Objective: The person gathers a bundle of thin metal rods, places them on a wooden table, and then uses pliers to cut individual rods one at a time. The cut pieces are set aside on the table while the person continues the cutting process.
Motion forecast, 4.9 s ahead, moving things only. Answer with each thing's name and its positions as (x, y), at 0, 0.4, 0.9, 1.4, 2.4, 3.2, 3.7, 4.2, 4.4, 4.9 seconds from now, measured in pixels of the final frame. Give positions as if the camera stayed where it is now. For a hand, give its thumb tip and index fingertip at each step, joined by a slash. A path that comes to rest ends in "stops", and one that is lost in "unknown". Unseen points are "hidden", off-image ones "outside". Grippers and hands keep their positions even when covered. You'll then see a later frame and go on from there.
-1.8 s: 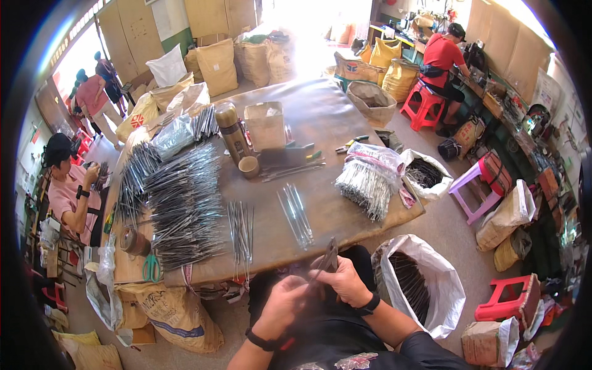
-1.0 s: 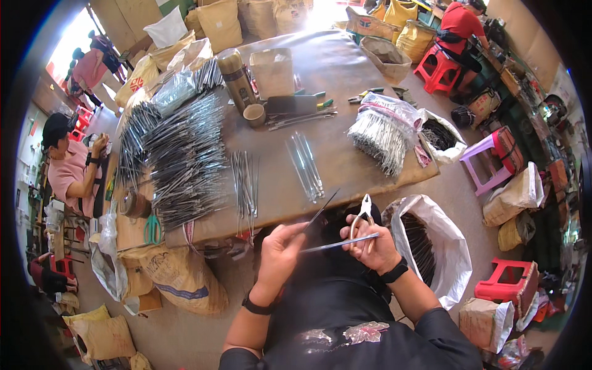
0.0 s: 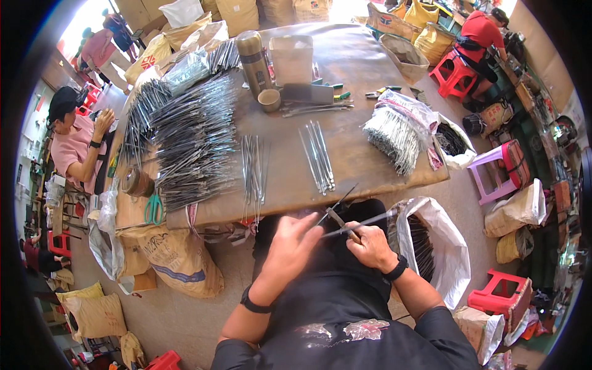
brown-handled pliers: (344, 227) (349, 210) (368, 213) (410, 207) (406, 186) (407, 189) (395, 196) (370, 214) (365, 220) (353, 216)
hinged metal rib assembly: (331, 229) (253, 171) (261, 180) hidden hidden hidden hidden hidden hidden hidden
hinged silver metal rib: hidden hidden hidden (299, 163) (280, 168) (301, 184) (317, 198) (300, 206) (298, 208) (305, 218)
thin metal rod: hidden hidden hidden hidden hidden (408, 165) (392, 176) (371, 205) (368, 213) (355, 208)
left hand: (315, 229)/(314, 214) (259, 196)/(256, 191) (310, 181)/(294, 172) (298, 185)/(288, 175) (282, 199)/(285, 187) (296, 222)/(300, 207) (312, 232)/(314, 218) (320, 237)/(314, 227) stops
right hand: (350, 241)/(347, 228) (348, 232)/(338, 208) (365, 235)/(351, 212) (400, 219)/(398, 209) (401, 170)/(397, 174) (414, 166)/(410, 165) (393, 179)/(389, 181) (346, 221)/(350, 219) (340, 227)/(343, 224) (328, 226)/(332, 218)

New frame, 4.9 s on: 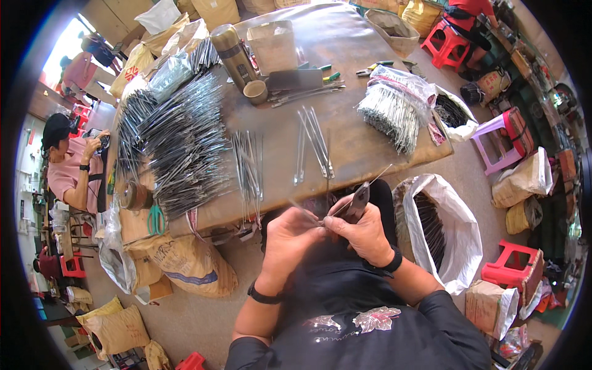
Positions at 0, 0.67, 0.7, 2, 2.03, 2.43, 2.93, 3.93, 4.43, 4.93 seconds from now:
brown-handled pliers: (355, 204) (366, 194) (365, 194) (346, 216) (346, 216) (347, 208) (361, 197) (423, 151) (429, 144) (432, 163)
hinged silver metal rib: (305, 212) (317, 212) (316, 212) (352, 237) (352, 236) (329, 202) (247, 159) hidden hidden hidden
thin metal rod: (356, 196) (345, 198) (345, 198) (338, 195) (338, 194) (333, 188) hidden hidden hidden hidden
hinged silver metal rib: (298, 155) (298, 155) (298, 155) (298, 155) (298, 155) (298, 155) (298, 155) (297, 164) (295, 175) (282, 190)
left hand: (322, 230)/(315, 220) (329, 236)/(333, 222) (327, 233)/(332, 222) (321, 221)/(323, 211) (321, 221)/(323, 211) (313, 223)/(306, 206) (275, 186)/(259, 176) (291, 181)/(295, 172) (290, 194)/(293, 184) (281, 218)/(284, 206)
right hand: (330, 218)/(333, 209) (343, 198)/(341, 192) (342, 198)/(341, 192) (360, 230)/(349, 211) (361, 229)/(350, 212) (356, 222)/(352, 210) (360, 221)/(348, 206) (410, 152)/(412, 152) (413, 143)/(417, 145) (424, 152)/(424, 155)

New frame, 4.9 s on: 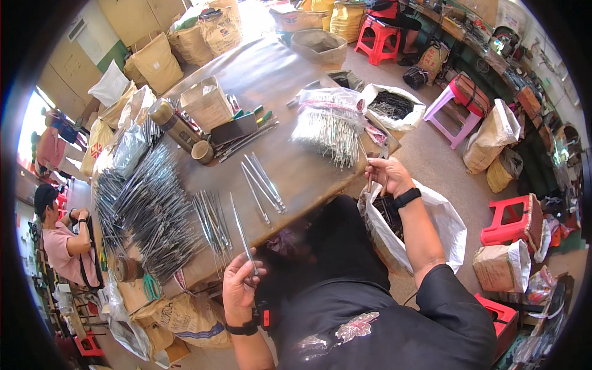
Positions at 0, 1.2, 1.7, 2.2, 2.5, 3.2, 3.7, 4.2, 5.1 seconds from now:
brown-handled pliers: (380, 165) (361, 181) (328, 219) (311, 229) (312, 224) (315, 223) (317, 225) (306, 240) (301, 228)
hinged silver metal rib: (243, 236) (261, 225) (269, 246) (257, 243) (251, 242) (274, 238) (285, 262) (309, 268) (289, 210)
thin metal rod: (364, 153) (352, 166) (319, 219) (306, 220) (299, 228) (300, 229) (292, 228) (288, 222) (279, 213)
left hand: (250, 261)/(252, 249) (271, 260)/(269, 249) (290, 263)/(281, 257) (288, 262)/(283, 253) (288, 264)/(283, 255) (287, 263)/(295, 258) (283, 253)/(278, 247) (273, 254)/(273, 243) (266, 252)/(259, 242)
right hand: (369, 157)/(370, 160) (352, 172)/(351, 170) (304, 235)/(308, 228) (290, 246)/(293, 243) (294, 238)/(294, 226) (298, 235)/(298, 230) (305, 222)/(297, 229) (316, 262)/(297, 244) (309, 244)/(302, 229)

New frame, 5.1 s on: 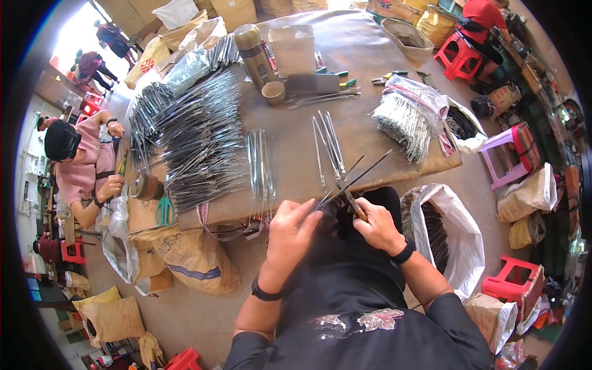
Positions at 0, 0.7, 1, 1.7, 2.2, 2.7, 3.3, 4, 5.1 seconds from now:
brown-handled pliers: (353, 203) (373, 196) (384, 199) (442, 187) (441, 157) (452, 157) (434, 182) (385, 200) (373, 195)
hinged silver metal rib: (318, 157) (318, 157) (316, 149) (301, 159) (312, 158) (321, 160) (336, 189) (326, 210) (329, 196)
thin metal rod: hidden hidden hidden hidden hidden (438, 144) (405, 177) (377, 197) (354, 192)
left hand: (315, 215)/(312, 201) (322, 173)/(309, 171) (319, 171)/(310, 169) (296, 186)/(294, 179) (301, 194)/(301, 183) (305, 205)/(306, 191) (323, 218)/(323, 204) (332, 227)/(326, 216) (329, 225)/(333, 220)
right hand: (356, 221)/(353, 205) (372, 218)/(363, 201) (380, 219)/(373, 209) (438, 191)/(432, 180) (422, 158)/(428, 158) (441, 146)/(435, 145) (413, 174)/(414, 169) (356, 207)/(359, 202) (348, 202)/(346, 196)

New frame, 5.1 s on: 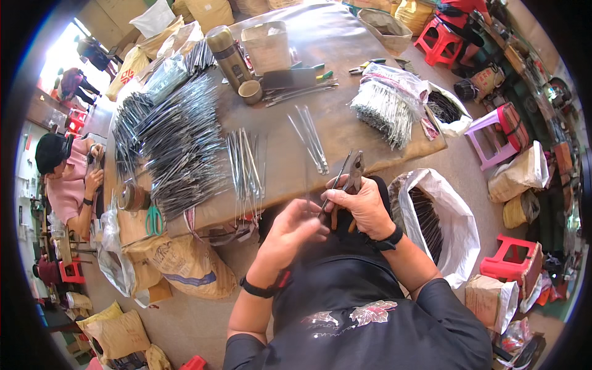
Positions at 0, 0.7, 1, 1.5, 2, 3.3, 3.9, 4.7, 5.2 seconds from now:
brown-handled pliers: (352, 184) (353, 195) (335, 211) (335, 205) (351, 161) (357, 142) stops
hinged silver metal rib: (308, 190) (337, 230) (339, 230) (345, 204) (243, 173) hidden hidden hidden hidden
thin metal rod: (336, 183) (327, 181) (328, 179) (324, 182) hidden hidden hidden hidden hidden
left hand: (313, 219)/(317, 213) (311, 209)/(311, 200) (310, 210)/(311, 199) (306, 215)/(300, 197) (248, 192)/(238, 185) (275, 172)/(272, 169) (285, 187)/(282, 177) (263, 171)/(270, 174) (281, 174)/(280, 175)
right hand: (331, 194)/(328, 188) (356, 219)/(336, 201) (346, 226)/(332, 201) (346, 218)/(340, 205) (353, 179)/(358, 161) (278, 288)/(266, 269) (286, 282)/(274, 271) (298, 266)/(298, 263) (291, 261)/(278, 252)

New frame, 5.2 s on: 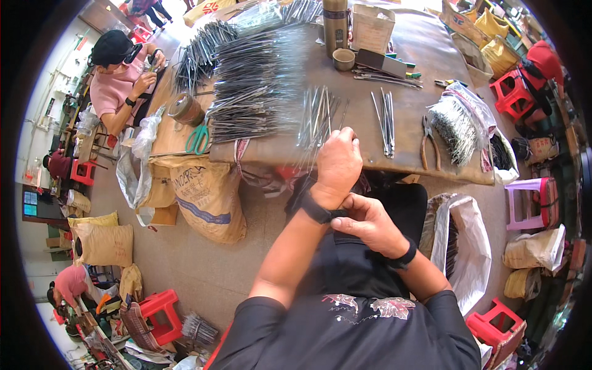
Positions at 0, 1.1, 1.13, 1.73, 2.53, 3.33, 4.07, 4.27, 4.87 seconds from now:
left hand: (355, 139)/(353, 139) (349, 153)/(349, 144) (348, 154)/(348, 145) (353, 134)/(356, 135) (415, 209)/(414, 201) (410, 223)/(418, 208) (378, 166)/(376, 159) (358, 143)/(359, 147) (327, 143)/(326, 146)
right hand: (338, 220)/(328, 207) (327, 224)/(334, 216) (327, 224)/(335, 215) (348, 219)/(353, 207) (343, 222)/(325, 201) (335, 234)/(319, 222) (343, 210)/(330, 190) (348, 204)/(346, 188) (423, 178)/(422, 173)

